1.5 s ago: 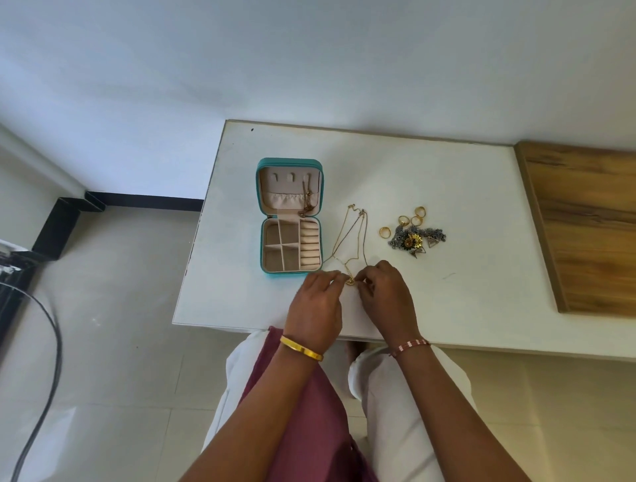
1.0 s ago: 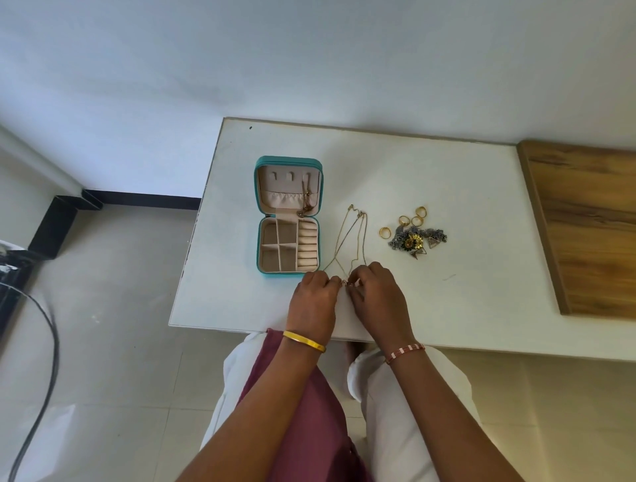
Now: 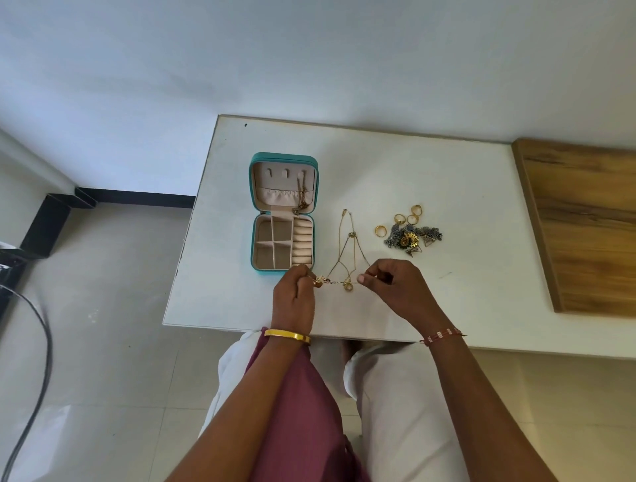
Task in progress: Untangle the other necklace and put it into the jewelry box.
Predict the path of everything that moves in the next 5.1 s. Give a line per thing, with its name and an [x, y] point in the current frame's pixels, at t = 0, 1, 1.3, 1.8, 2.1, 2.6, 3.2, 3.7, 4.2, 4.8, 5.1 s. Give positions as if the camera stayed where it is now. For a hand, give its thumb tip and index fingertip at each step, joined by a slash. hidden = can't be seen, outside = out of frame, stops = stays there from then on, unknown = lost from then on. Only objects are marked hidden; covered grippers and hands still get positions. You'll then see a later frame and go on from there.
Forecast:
gold necklace with small charms: [341, 266] [335, 273] [346, 281] [343, 304] [370, 372] [388, 362] [388, 413] [405, 393] [396, 400] [364, 439] [377, 466]
left hand: [307, 270]/[317, 277] [278, 262]/[274, 284] [298, 267]/[306, 284] [349, 292]/[326, 252] [321, 274]/[350, 297] [217, 308]/[192, 397] [316, 337]/[352, 366] [359, 372]/[385, 360] [406, 358]/[407, 365] [375, 367]/[372, 352] [370, 368]/[384, 361]
right hand: [356, 275]/[363, 282] [411, 231]/[403, 247] [402, 226]/[394, 234] [365, 271]/[345, 272] [395, 300]/[415, 344] [557, 283]/[565, 355] [586, 409]/[530, 273] [455, 394]/[447, 299] [457, 351]/[417, 260] [412, 411]/[377, 397] [389, 435]/[392, 463]

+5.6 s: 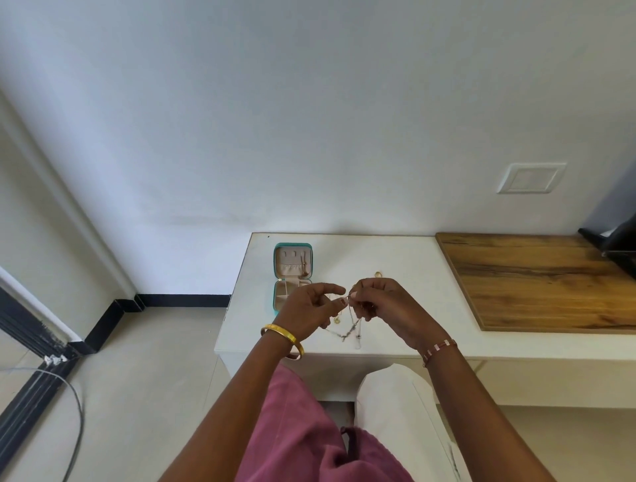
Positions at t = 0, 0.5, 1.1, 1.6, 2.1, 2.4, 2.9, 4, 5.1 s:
gold necklace with small charms: [347, 324] [346, 322] [332, 306] [316, 297] [300, 288] [293, 273] [291, 262] [292, 267] [294, 267]
left hand: [342, 298]/[345, 292] [331, 290]/[339, 300] [306, 276]/[314, 278] [299, 271]/[308, 278] [284, 273]/[291, 279] [276, 262]/[283, 265] [275, 271]/[270, 260] [277, 280]/[271, 268] [278, 288]/[265, 272]
right hand: [352, 294]/[351, 307] [348, 290]/[355, 308] [346, 299]/[339, 301] [323, 275]/[317, 277] [306, 269]/[304, 268] [294, 255]/[293, 255] [289, 248]/[290, 249] [298, 253]/[299, 252] [306, 283]/[303, 280]

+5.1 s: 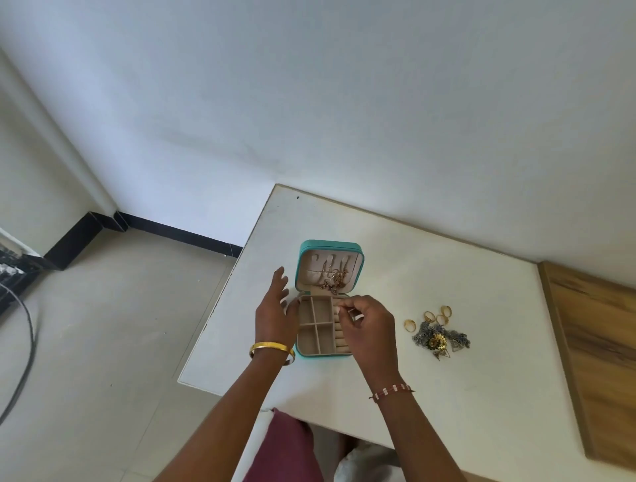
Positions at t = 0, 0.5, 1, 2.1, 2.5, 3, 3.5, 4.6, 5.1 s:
teal jewelry box: [326, 296] [330, 309] stops
gold necklace with heart pendant: [375, 368] [375, 368] [378, 350] outside outside outside outside outside outside
left hand: [296, 298]/[282, 266] [310, 350]/[311, 329] [345, 392]/[351, 375] [442, 443]/[479, 422] outside outside outside outside [373, 462]/outside
right hand: [341, 309]/[338, 302] [397, 369]/[394, 367] [374, 376]/[377, 368] [510, 452]/[475, 436] outside outside outside outside outside

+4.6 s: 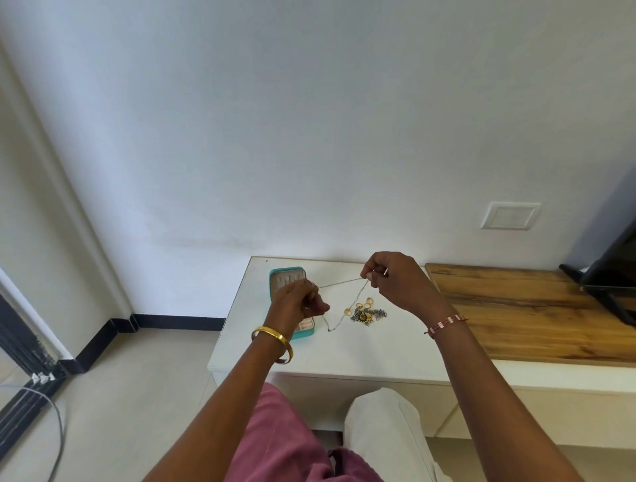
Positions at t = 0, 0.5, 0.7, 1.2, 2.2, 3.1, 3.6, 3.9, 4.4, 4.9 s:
gold necklace with heart pendant: [342, 301] [336, 298] [336, 300] [324, 330] [315, 329] [326, 334] [321, 329] [313, 327] [314, 336] [320, 346]
left hand: [308, 284]/[317, 296] [285, 275]/[288, 280] [289, 284]/[293, 285] [280, 282]/[287, 279] [319, 278]/[331, 282] [315, 281]/[329, 283] [305, 279]/[314, 281] [298, 284]/[307, 286] [298, 294]/[306, 295] [306, 319]/[312, 314]
right hand: [374, 272]/[363, 276] [385, 303]/[382, 309] [389, 299]/[388, 301] [334, 330]/[330, 336] [314, 326]/[307, 320] [334, 306]/[315, 310] [315, 326]/[311, 332] stops

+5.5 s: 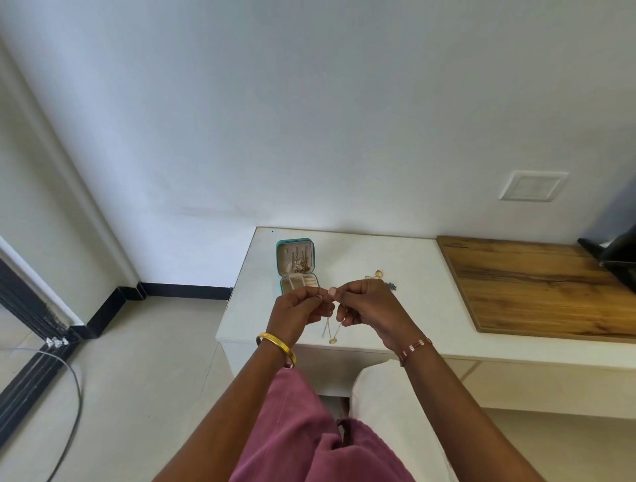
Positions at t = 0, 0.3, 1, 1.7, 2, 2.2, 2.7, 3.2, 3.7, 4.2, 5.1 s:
gold necklace with heart pendant: [331, 320] [343, 319] [348, 313] [346, 301] [342, 298] [350, 273] [345, 301] [329, 316] [322, 320] [327, 319] [333, 324]
left hand: [318, 299]/[330, 297] [316, 299]/[328, 293] [345, 301]/[356, 298] [313, 274]/[322, 284] [331, 281]/[343, 295] [337, 294]/[357, 302] [334, 294]/[343, 314] [332, 296]/[342, 311] [329, 299]/[335, 307] [326, 303]/[333, 299] [332, 311]/[338, 314]
right hand: [329, 290]/[326, 299] [337, 282]/[341, 302] [341, 289]/[321, 280] [378, 282]/[359, 252] [372, 257]/[343, 241] [355, 252]/[334, 241] [353, 289]/[339, 272] [337, 318]/[327, 299] [328, 318]/[326, 315] [327, 312]/[330, 315] [344, 297]/[341, 298]

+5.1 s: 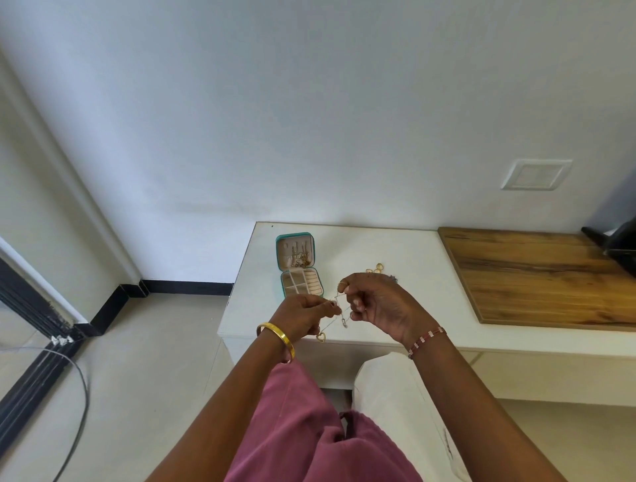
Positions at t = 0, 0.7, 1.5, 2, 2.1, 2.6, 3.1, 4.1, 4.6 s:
gold necklace with heart pendant: [333, 318] [326, 308] [322, 296] [303, 282] [301, 278] [285, 256] stops
left hand: [332, 305]/[338, 308] [308, 277]/[319, 277] [304, 274]/[312, 278] [296, 264]/[303, 270] [293, 263]/[300, 268] [273, 257]/[277, 253] [280, 260]/[276, 249] [280, 262]/[275, 250] [281, 287]/[280, 278]
right hand: [344, 291]/[340, 292] [329, 307]/[333, 312] [329, 279]/[327, 282] [312, 266]/[310, 267] [309, 261]/[308, 261] [287, 243]/[287, 241] [283, 248]/[286, 243] [314, 255]/[315, 246] [318, 283]/[319, 280]

